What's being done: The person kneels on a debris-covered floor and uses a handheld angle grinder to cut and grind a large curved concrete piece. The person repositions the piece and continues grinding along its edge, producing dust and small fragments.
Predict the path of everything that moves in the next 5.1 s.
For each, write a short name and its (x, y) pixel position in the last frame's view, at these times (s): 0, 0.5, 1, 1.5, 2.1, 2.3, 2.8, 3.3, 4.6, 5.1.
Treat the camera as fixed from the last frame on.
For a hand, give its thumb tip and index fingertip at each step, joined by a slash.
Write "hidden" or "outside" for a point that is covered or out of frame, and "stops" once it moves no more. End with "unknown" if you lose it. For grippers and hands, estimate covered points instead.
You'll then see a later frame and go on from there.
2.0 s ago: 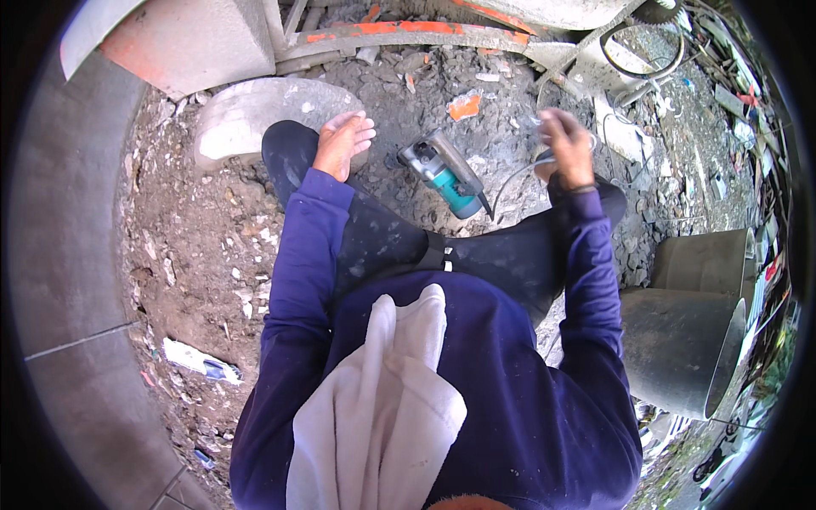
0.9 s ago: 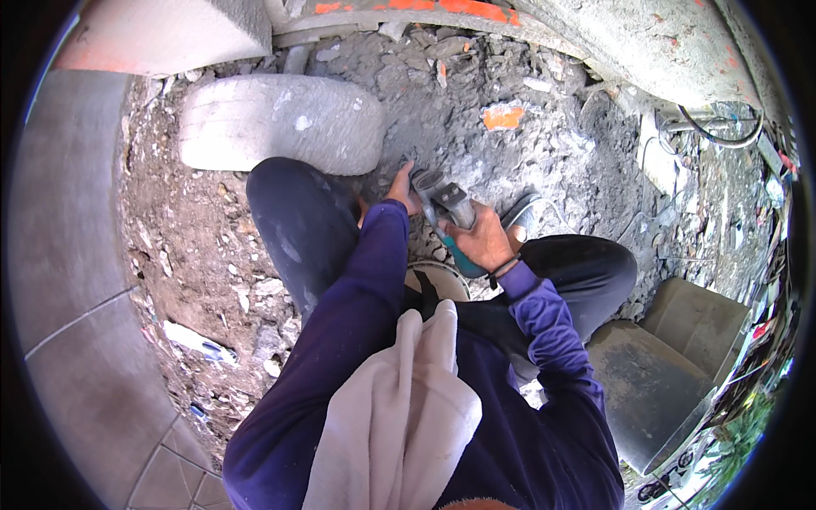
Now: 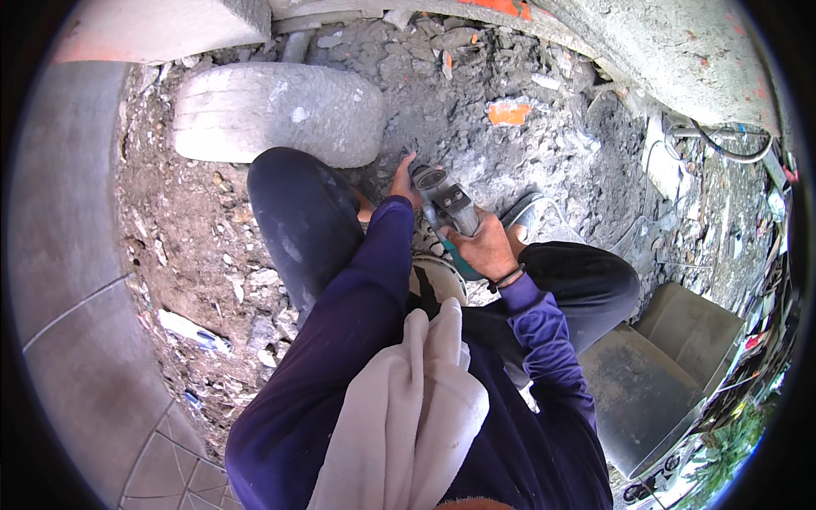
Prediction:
teal and gray corded rotary hammer: (445, 205) (444, 209) (443, 221) (487, 216) (441, 197) (456, 216) (451, 206) (441, 198) (458, 201) (517, 219)
left hand: (412, 151)/(427, 160) (417, 158)/(430, 167) (416, 160)/(429, 169) (435, 139)/(449, 149) (414, 133)/(424, 144) (423, 143)/(436, 156) (403, 132)/(427, 147) (390, 124)/(412, 143) (412, 122)/(429, 130) (468, 118)/(473, 130)
right hand: (446, 229)/(456, 217) (447, 236)/(458, 224) (442, 248)/(452, 233) (488, 251)/(491, 236) (448, 231)/(457, 215) (465, 259)/(474, 241) (470, 271)/(467, 235) (440, 263)/(434, 224) (472, 252)/(474, 219) (522, 267)/(526, 254)

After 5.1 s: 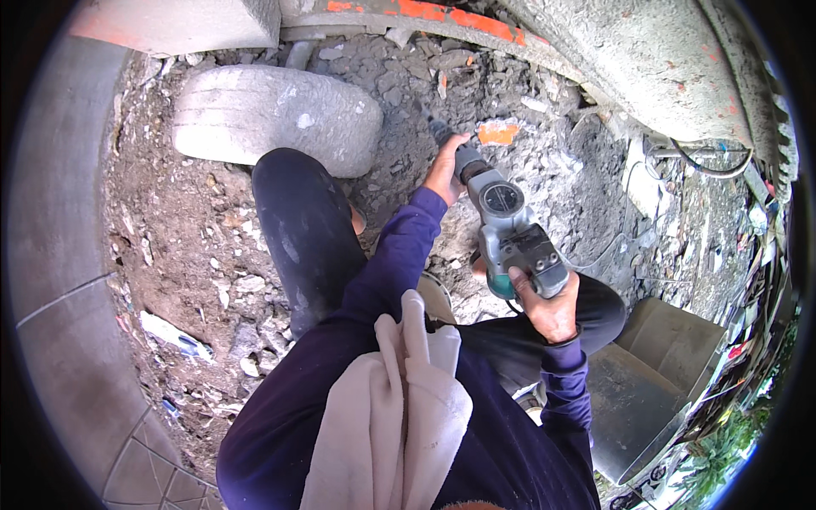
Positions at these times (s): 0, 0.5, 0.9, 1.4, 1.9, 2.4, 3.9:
teal and gray corded rotary hammer: (507, 229) (470, 213) (472, 227) (474, 232) (469, 230) (475, 229) (467, 225)
left hand: (462, 135)/(466, 147) (437, 142)/(443, 155) (441, 152)/(441, 162) (442, 155)/(439, 165) (435, 142)/(411, 158) (518, 265)/(511, 249) (506, 259)/(497, 253)
right hand: (513, 273)/(516, 261) (475, 246)/(481, 236) (478, 257)/(484, 250) (476, 265)/(482, 254) (475, 255)/(482, 247) (473, 247)/(478, 232) (474, 267)/(481, 256)

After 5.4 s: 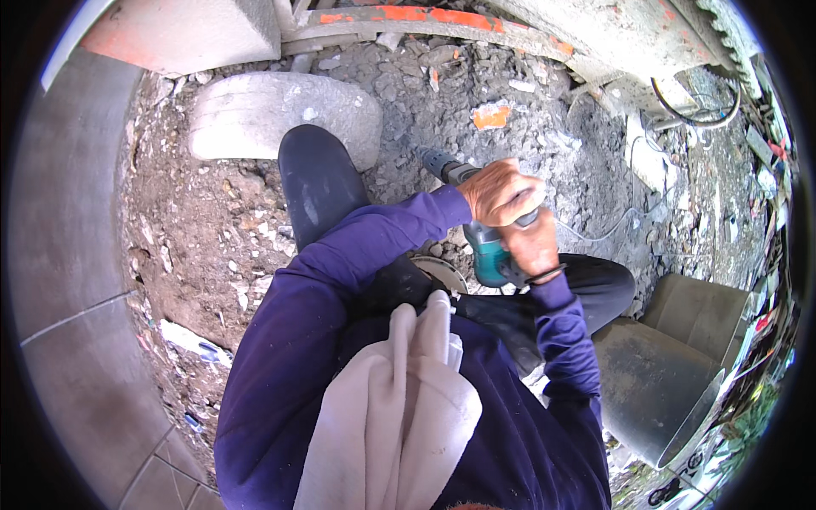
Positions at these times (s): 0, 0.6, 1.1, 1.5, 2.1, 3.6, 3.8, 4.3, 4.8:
teal and gray corded rotary hammer: (485, 217) (492, 198) (496, 189) (512, 186) (521, 180) (518, 171) (496, 186) (438, 192) (461, 194)
left hand: (535, 208)/(526, 205) (535, 191)/(529, 186) (534, 168)/(528, 170) (556, 175)/(545, 174) (555, 171)/(558, 165) (547, 156)/(545, 151) (527, 171)/(524, 167) (479, 212)/(475, 213) (493, 145)/(496, 182)
right hand: (499, 219)/(504, 214) (504, 206)/(515, 204) (504, 188)/(511, 191) (524, 192)/(529, 194) (537, 185)/(542, 184) (525, 166)/(530, 172) (504, 179)/(512, 182) (435, 237)/(447, 232) (472, 220)/(484, 200)

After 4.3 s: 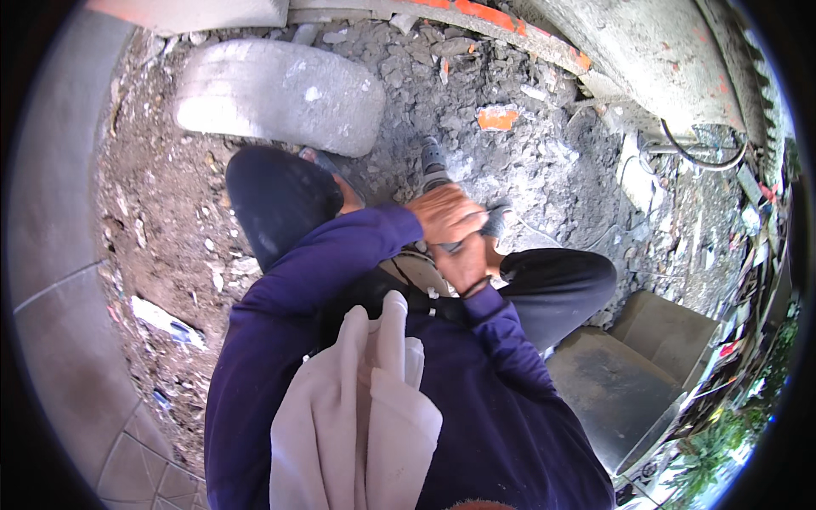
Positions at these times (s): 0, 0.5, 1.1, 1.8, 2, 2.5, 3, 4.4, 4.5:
teal and gray corded rotary hammer: (440, 195) (470, 206) (473, 195) (513, 189) (518, 187) (474, 206) (465, 203) (444, 114) (446, 113)
left hand: (482, 224)/(476, 222) (514, 165)/(507, 200) (502, 134)/(499, 173) (555, 153)/(542, 170) (555, 152)/(543, 163) (515, 186)/(508, 194) (515, 199)/(509, 208) (429, 28)/(439, 43) (433, 25)/(442, 40)
right hand: (430, 240)/(442, 235) (476, 234)/(489, 213) (476, 206)/(488, 187) (528, 200)/(530, 194) (531, 196)/(532, 192) (484, 217)/(493, 211) (467, 232)/(478, 221) (434, 83)/(444, 84) (438, 80)/(448, 82)

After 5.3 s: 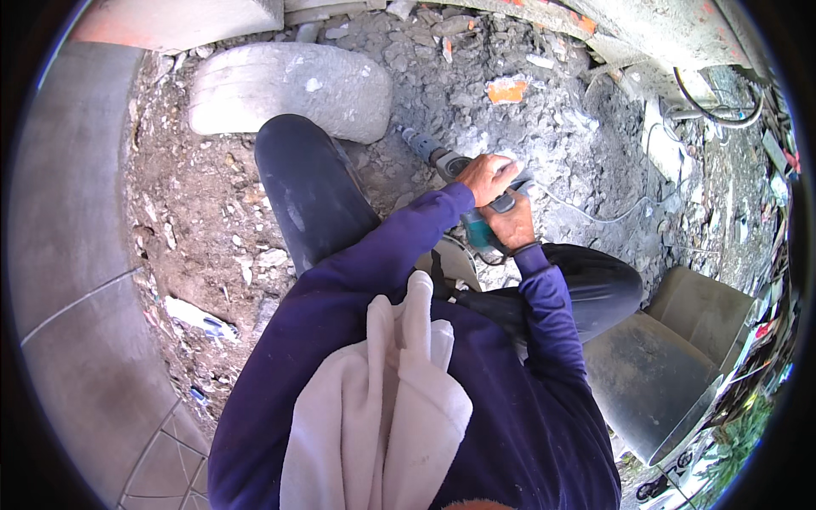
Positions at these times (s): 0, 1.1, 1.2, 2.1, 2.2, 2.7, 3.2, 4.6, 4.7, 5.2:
teal and gray corded rotary hammer: (469, 187) (477, 191) (482, 197) (487, 197) (480, 197) (402, 135) (469, 211) stops
left hand: (520, 167)/(511, 173) (507, 140)/(503, 162) (519, 152)/(512, 172) (530, 183)/(524, 184) (527, 182)/(519, 183) (352, 96)/(383, 110) (506, 158)/(505, 170) (503, 168)/(498, 177) (499, 170)/(492, 176) (447, 118)/(465, 153)
right hand: (482, 206)/(488, 199) (483, 196)/(489, 192) (489, 202)/(496, 198) (499, 214)/(502, 207) (490, 207)/(496, 202) (380, 150)/(388, 134) (478, 220)/(490, 211) (480, 209)/(486, 199) (473, 208)/(480, 201) (464, 201)/(473, 180)

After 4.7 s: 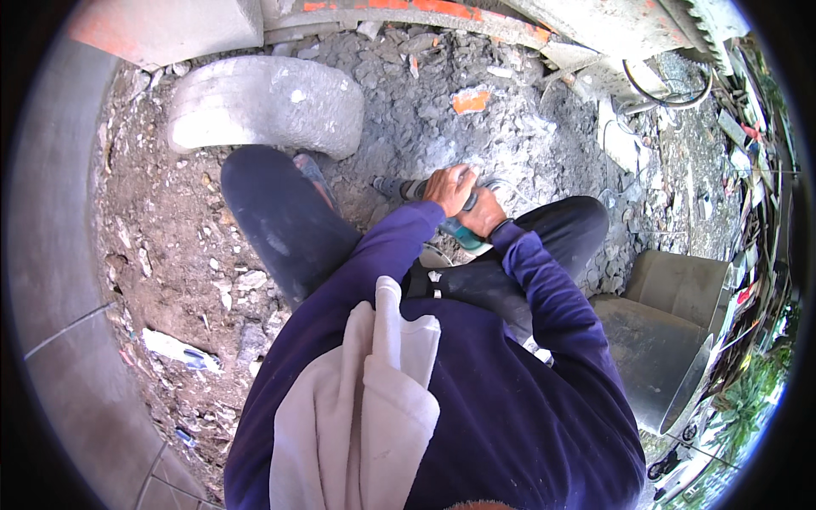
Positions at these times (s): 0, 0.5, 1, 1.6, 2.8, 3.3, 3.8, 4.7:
teal and gray corded rotary hammer: (441, 207) (459, 193) (687, 181) (578, 192) (600, 172) (587, 164) (584, 164) (590, 158)
left hand: (472, 170)/(465, 178) (436, 113)/(451, 146) (660, 20)/(670, 73) (425, 98)/(416, 103) (399, 76)/(390, 83) (396, 81)/(387, 86) (369, 79)/(364, 82) (299, 42)/(285, 48)
right hand: (451, 209)/(456, 202) (452, 190)/(457, 172) (674, 134)/(680, 140) (576, 171)/(583, 176) (605, 145)/(606, 157) (585, 137)/(588, 145) (582, 138)/(595, 142) (489, 106)/(498, 107)

